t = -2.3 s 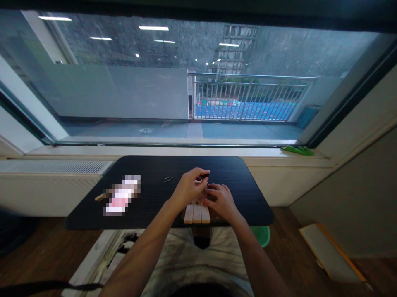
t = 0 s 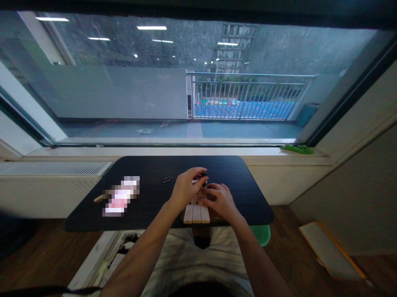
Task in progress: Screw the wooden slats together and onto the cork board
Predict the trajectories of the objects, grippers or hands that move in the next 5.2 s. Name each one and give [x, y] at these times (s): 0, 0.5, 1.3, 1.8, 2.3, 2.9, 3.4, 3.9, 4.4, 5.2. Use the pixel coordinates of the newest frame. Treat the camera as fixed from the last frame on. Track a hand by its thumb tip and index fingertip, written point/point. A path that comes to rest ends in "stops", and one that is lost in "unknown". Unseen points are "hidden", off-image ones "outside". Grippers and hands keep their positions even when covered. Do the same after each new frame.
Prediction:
left hand: [206, 178]/[207, 172] [206, 178]/[207, 175] [209, 177]/[212, 175] [219, 177]/[219, 176] [221, 178]/[220, 176] [209, 176]/[210, 173] stops
right hand: [202, 199]/[202, 191] [202, 199]/[202, 191] [202, 199]/[202, 192] [206, 198]/[205, 191] [207, 197]/[205, 191] [202, 199]/[202, 192] [202, 198]/[202, 191] [202, 198]/[202, 191] [210, 191]/[206, 191] [204, 198]/[206, 192]

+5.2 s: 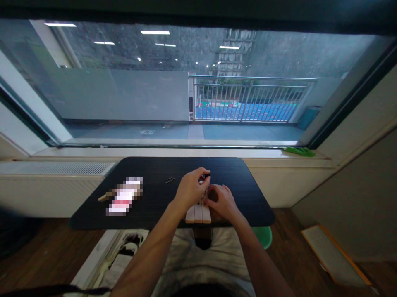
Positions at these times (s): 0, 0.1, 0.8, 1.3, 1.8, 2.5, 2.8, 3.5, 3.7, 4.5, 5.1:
left hand: [209, 178]/[210, 174] [209, 178]/[210, 175] [210, 179]/[211, 176] [209, 179]/[212, 175] [208, 179]/[211, 175] [208, 180]/[213, 176] [208, 180]/[213, 175] [208, 180]/[213, 176] [207, 179]/[210, 173] [186, 178]/[188, 178] [197, 187]/[196, 182]
right hand: [205, 199]/[208, 194] [205, 199]/[208, 194] [205, 199]/[208, 194] [205, 199]/[208, 194] [205, 200]/[208, 194] [205, 200]/[208, 194] [205, 199]/[208, 194] [205, 199]/[207, 192] [210, 192]/[210, 184] [208, 179]/[197, 175] [210, 175]/[200, 170]

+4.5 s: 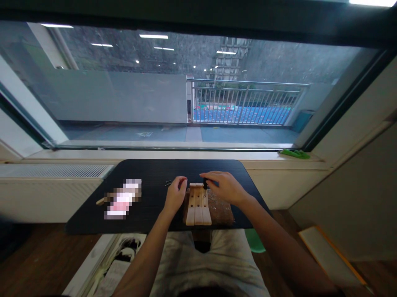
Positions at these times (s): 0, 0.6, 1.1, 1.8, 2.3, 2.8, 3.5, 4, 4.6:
left hand: [185, 181]/[187, 180] [196, 190]/[195, 184] [194, 188]/[196, 185] stops
right hand: [208, 181]/[196, 177] [209, 177]/[200, 173] [209, 176]/[200, 170] [207, 178]/[197, 170] [207, 179]/[197, 170] [208, 178]/[199, 169] [208, 176]/[201, 169] [208, 176]/[203, 172] [209, 176]/[209, 177]

